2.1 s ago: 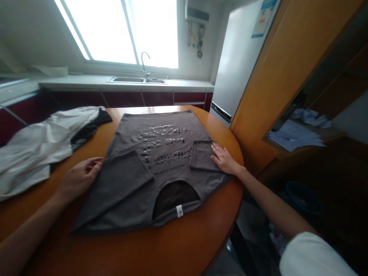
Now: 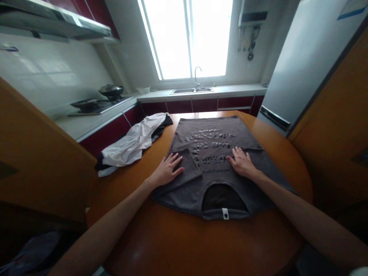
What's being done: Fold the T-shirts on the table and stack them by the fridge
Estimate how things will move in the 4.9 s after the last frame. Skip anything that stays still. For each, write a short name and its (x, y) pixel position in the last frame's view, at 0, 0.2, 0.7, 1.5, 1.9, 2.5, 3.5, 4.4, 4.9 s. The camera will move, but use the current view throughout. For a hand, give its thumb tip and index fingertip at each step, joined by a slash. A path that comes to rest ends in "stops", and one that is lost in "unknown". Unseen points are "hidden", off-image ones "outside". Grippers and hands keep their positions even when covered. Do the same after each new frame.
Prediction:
left hand: (184, 169)/(183, 158) (185, 170)/(187, 158) (186, 172)/(188, 161) (178, 162)/(176, 154) (178, 162)/(177, 154) (183, 169)/(187, 165) (168, 201)/(169, 203) (151, 196)/(172, 191) (152, 198)/(164, 199)

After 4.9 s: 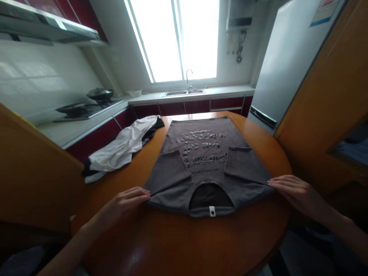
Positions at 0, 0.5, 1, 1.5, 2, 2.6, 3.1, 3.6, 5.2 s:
dark gray T-shirt: (205, 157) (202, 172) (201, 153) stops
left hand: (140, 201)/(153, 201) (122, 206)/(124, 206) (154, 159)/(155, 158) (158, 149)/(157, 148) (160, 149)/(159, 146) (201, 161)/(198, 151) (203, 160)/(200, 150) (203, 160)/(200, 150) (175, 142)/(175, 139)
right hand: (279, 190)/(267, 187) (287, 194)/(285, 200) (245, 152)/(245, 152) (242, 143)/(243, 144) (240, 145)/(243, 146) (202, 157)/(204, 148) (207, 151)/(209, 143) (220, 147)/(225, 141) (224, 144)/(228, 138)

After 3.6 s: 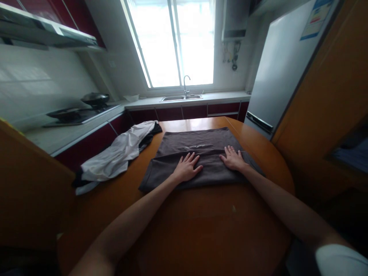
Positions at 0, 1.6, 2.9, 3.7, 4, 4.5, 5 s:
left hand: (203, 167)/(200, 157) (174, 148)/(174, 145) (172, 167)/(172, 158) (176, 169)/(177, 160) (176, 169)/(177, 160) (176, 169)/(177, 160) (185, 173)/(188, 161)
right hand: (219, 153)/(225, 146) (223, 150)/(228, 144) (227, 148)/(231, 142) (208, 161)/(210, 152) (208, 162)/(210, 153) (208, 162)/(210, 155) (204, 166)/(203, 157)

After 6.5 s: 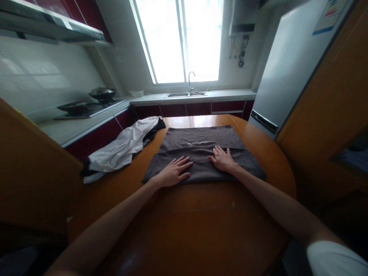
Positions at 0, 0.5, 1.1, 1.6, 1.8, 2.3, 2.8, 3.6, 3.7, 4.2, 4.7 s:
dark gray T-shirt: (202, 154) (202, 154) (202, 155) (200, 155) (200, 155) (200, 154) (202, 155) (203, 154) (203, 154) (204, 167) (205, 170)
right hand: (208, 155)/(212, 149) (208, 154)/(213, 148) (217, 143)/(216, 143) (215, 148)/(216, 148) (216, 147)/(215, 146) (216, 142)/(216, 140) (219, 152)/(218, 145) (265, 177)/(257, 174) (264, 177)/(257, 174) (285, 182)/(281, 180) unknown

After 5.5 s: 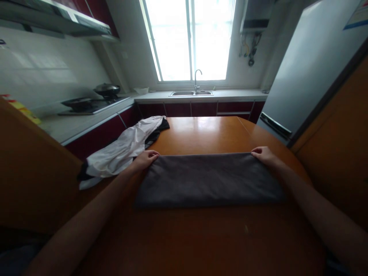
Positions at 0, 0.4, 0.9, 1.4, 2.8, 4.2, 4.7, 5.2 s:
left hand: (161, 155)/(159, 155) (203, 163)/(201, 153) (211, 169)/(207, 158) unknown
right hand: (251, 151)/(252, 152) (217, 156)/(219, 147) (210, 165)/(211, 155) (220, 158)/(223, 148) (231, 151)/(236, 143) (207, 169)/(210, 158) stops

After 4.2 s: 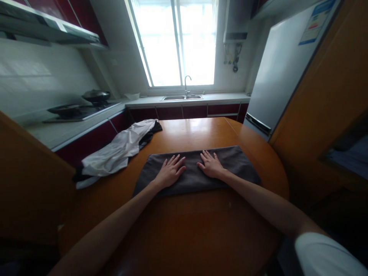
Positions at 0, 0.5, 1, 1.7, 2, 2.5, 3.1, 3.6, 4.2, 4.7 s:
dark gray T-shirt: (195, 171) (197, 172) (198, 171) (199, 171) (199, 171) (197, 171) (212, 168) (219, 161) (227, 165) (226, 166)
left hand: (184, 168)/(185, 159) (153, 160)/(144, 164) unknown
right hand: (197, 163)/(200, 154) (197, 163)/(200, 155) (198, 163)/(200, 155) (198, 163)/(200, 155) (198, 163)/(200, 155) (192, 160)/(191, 157) (190, 160)/(190, 164) (220, 143)/(219, 146) (241, 155)/(241, 154) (236, 149)/(241, 151)

